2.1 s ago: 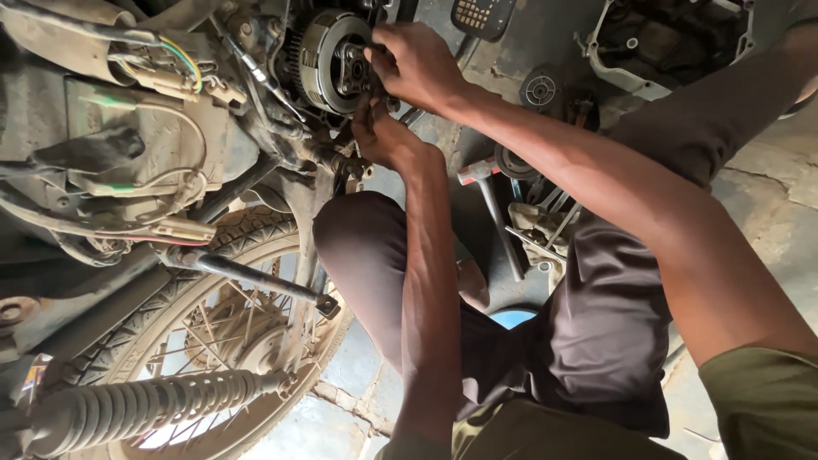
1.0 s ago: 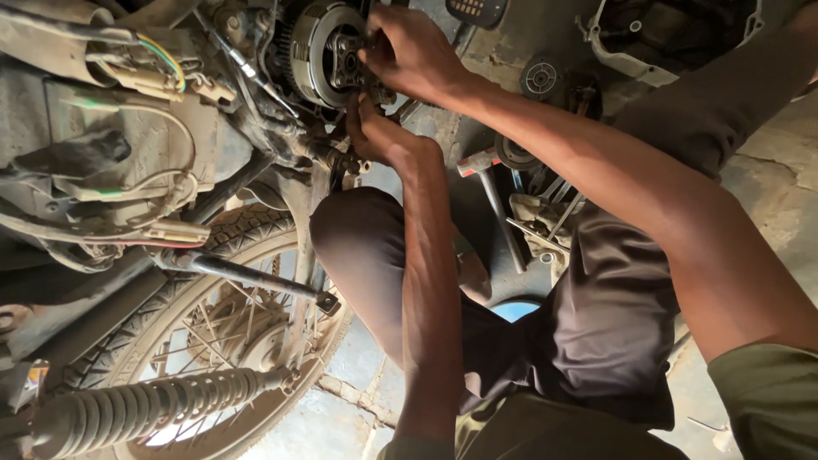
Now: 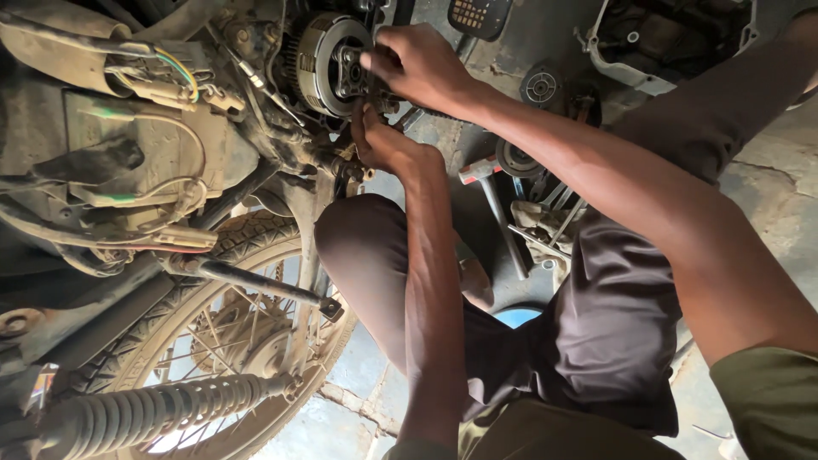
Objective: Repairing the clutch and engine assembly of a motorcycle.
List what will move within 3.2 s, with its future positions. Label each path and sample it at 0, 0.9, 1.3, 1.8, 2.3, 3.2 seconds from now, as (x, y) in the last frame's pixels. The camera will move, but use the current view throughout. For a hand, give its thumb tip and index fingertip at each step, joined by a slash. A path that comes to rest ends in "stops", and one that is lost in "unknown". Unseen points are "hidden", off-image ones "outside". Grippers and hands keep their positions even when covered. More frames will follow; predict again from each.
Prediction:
right hand: (366, 64)/(386, 64) (366, 91)/(370, 69) (366, 88)/(360, 58) (375, 85)/(371, 69) (364, 83)/(371, 70) (362, 87)/(372, 81)

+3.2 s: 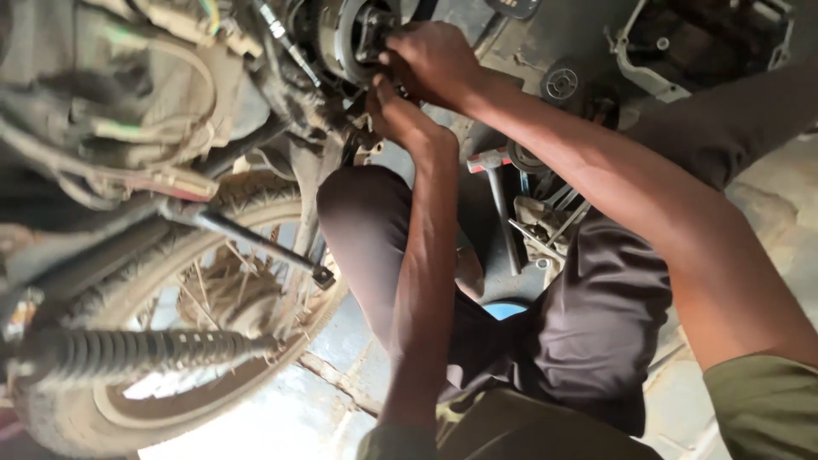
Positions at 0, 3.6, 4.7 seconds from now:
left hand: (378, 81)/(381, 68) (612, 413)/(675, 365) (574, 198)/(557, 179)

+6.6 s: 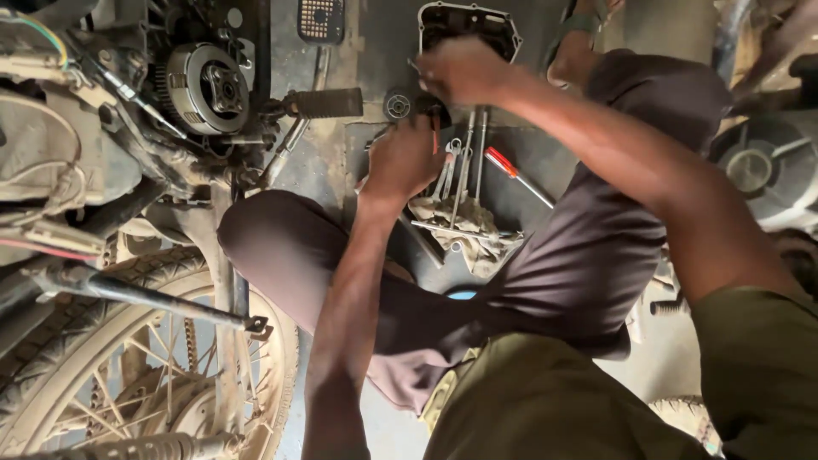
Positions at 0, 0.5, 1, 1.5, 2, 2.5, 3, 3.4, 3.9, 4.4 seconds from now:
steel T-handle socket wrench: (465, 164) (465, 164) (470, 92) outside outside outside outside outside outside outside
left hand: (452, 160)/(428, 126) (442, 210)/(422, 160) (478, 202)/(484, 170) (448, 147)/(421, 127) (286, 51)/(308, 49) (291, 62)/(293, 44) (295, 60)/(300, 37) (305, 64)/(303, 48) (325, 56)/(327, 40) (315, 50)/(314, 44)
right hand: (420, 83)/(431, 73) (453, 195)/(455, 188) (436, 173)/(440, 171) (447, 122)/(449, 139) (377, 62)/(395, 93) (366, 52)/(354, 57) (397, 74)/(349, 57) (375, 68)/(365, 68) outside (427, 92)/(384, 86)

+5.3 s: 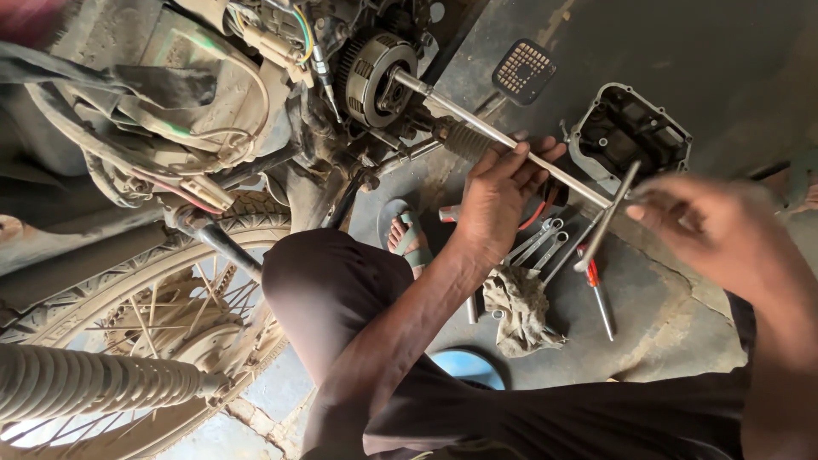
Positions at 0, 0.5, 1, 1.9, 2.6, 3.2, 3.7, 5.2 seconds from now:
steel T-handle socket wrench: (521, 151) (509, 146) (507, 144) (512, 148) (495, 132) (517, 135) (504, 156) (500, 155)
left hand: (519, 147)/(523, 137) (452, 127)/(440, 122) (429, 93)/(371, 80) (432, 86)/(374, 74) (450, 88)/(381, 70) (405, 78)/(388, 74) (404, 94)/(378, 77) (412, 83)/(373, 75)
right hand: (627, 232)/(629, 212) (591, 217)/(577, 179) (583, 217)/(566, 183) (623, 169)/(610, 158) (544, 207)/(557, 159) (579, 203)/(574, 183) (567, 214)/(564, 186) (560, 208)/(555, 181)

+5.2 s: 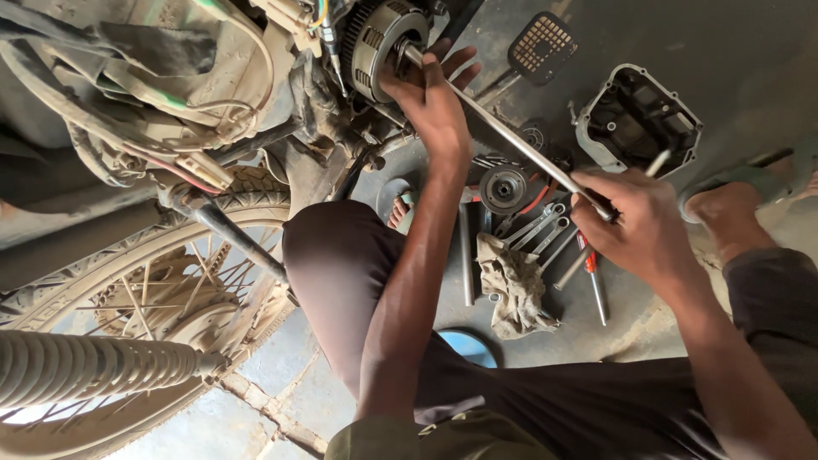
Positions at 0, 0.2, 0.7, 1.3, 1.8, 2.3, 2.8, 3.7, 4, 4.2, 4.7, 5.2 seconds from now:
steel T-handle socket wrench: (518, 143) (521, 146) (527, 137) (515, 150) (543, 141) (534, 144) (522, 145) (533, 137) (532, 133) (537, 133) stops
left hand: (427, 59)/(382, 47) (422, 56)/(390, 47) (423, 55)/(398, 55) (424, 50)/(398, 57) (420, 54)/(406, 52) (424, 53)/(411, 51) (416, 47)/(395, 49) (421, 45)/(395, 51) (422, 44)/(391, 52) (422, 44)/(390, 51) (432, 43)/(382, 51) (485, 73)/(469, 74)
right hand: (579, 204)/(575, 175) (585, 203)/(577, 176) (719, 168)/(706, 153) (624, 204)/(608, 177) (633, 197)/(638, 167) (642, 204)/(631, 186) (610, 235)/(639, 161) (650, 165)/(626, 164) (668, 185)/(674, 146) (635, 199)/(701, 150) (604, 196)/(598, 181) (636, 173)/(584, 188)

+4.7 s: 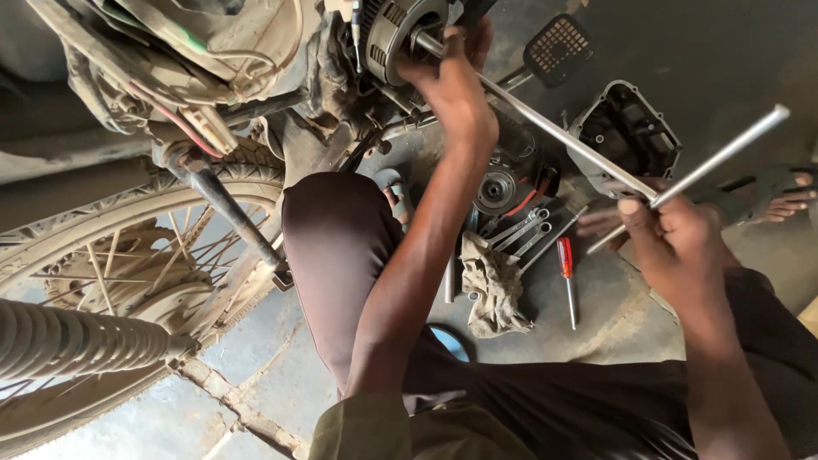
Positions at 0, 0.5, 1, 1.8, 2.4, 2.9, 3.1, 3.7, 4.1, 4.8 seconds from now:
steel T-handle socket wrench: (556, 130) (550, 132) (551, 138) (562, 132) (561, 139) (555, 158) (555, 158) (553, 157) (527, 178) (517, 165)
left hand: (452, 34)/(398, 36) (504, 71)/(484, 72) (505, 75)/(515, 69) (493, 61)/(515, 54) (493, 68)/(518, 62) (490, 94)/(509, 101) (488, 97)/(507, 101) (481, 94)/(501, 99) (453, 97)/(442, 90) (447, 81)/(408, 63)
right hand: (614, 205)/(607, 190) (646, 185)/(590, 197) (671, 200)/(661, 162) (630, 264)/(622, 241) (656, 210)/(675, 161) (662, 220)/(643, 176) (669, 225)/(641, 175) (658, 221)/(624, 199) (668, 207)/(657, 183) (656, 174)/(640, 171)

